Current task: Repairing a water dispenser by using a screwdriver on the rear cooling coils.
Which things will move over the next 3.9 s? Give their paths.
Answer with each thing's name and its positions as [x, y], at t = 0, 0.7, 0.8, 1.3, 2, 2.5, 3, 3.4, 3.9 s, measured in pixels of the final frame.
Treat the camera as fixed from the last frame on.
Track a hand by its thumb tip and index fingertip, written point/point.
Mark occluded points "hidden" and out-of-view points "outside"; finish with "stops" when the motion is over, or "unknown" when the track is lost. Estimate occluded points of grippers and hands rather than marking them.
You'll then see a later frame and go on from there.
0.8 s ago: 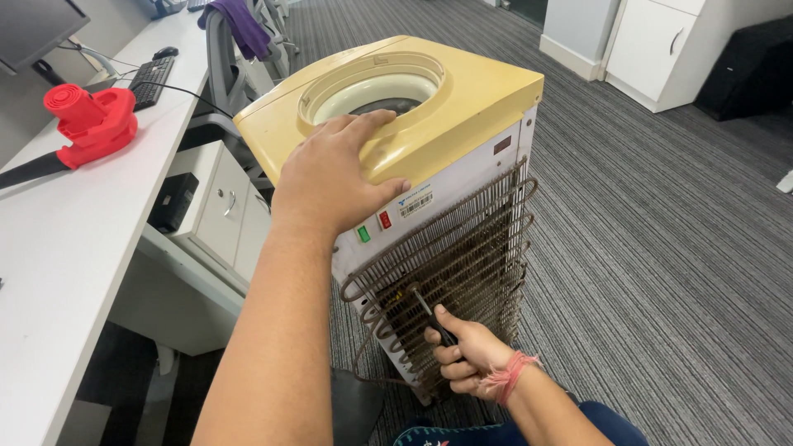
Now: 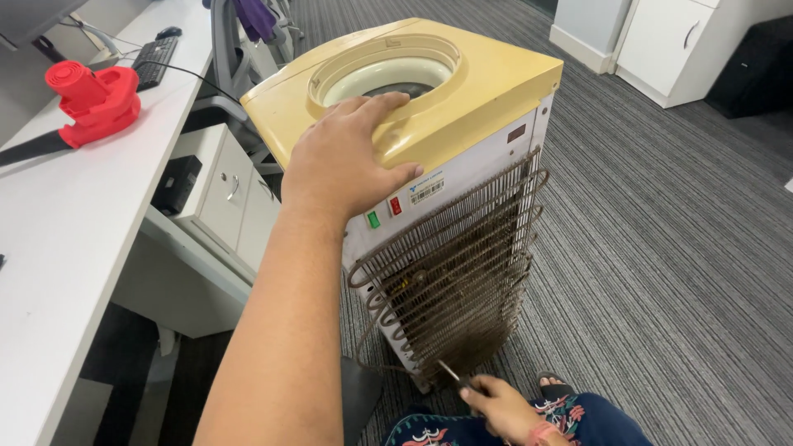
black-handled screwdriver: [463, 382] [494, 397] [497, 396] [504, 396] [514, 395] [521, 395] [512, 393] [498, 375] [453, 324]
right hand: [462, 390]/[465, 400] [494, 407]/[495, 412] [496, 404]/[496, 408] [500, 397]/[501, 406] [512, 399]/[516, 413] [519, 399]/[522, 410] [510, 399]/[513, 411] [498, 393]/[498, 382] [452, 339]/[458, 316]

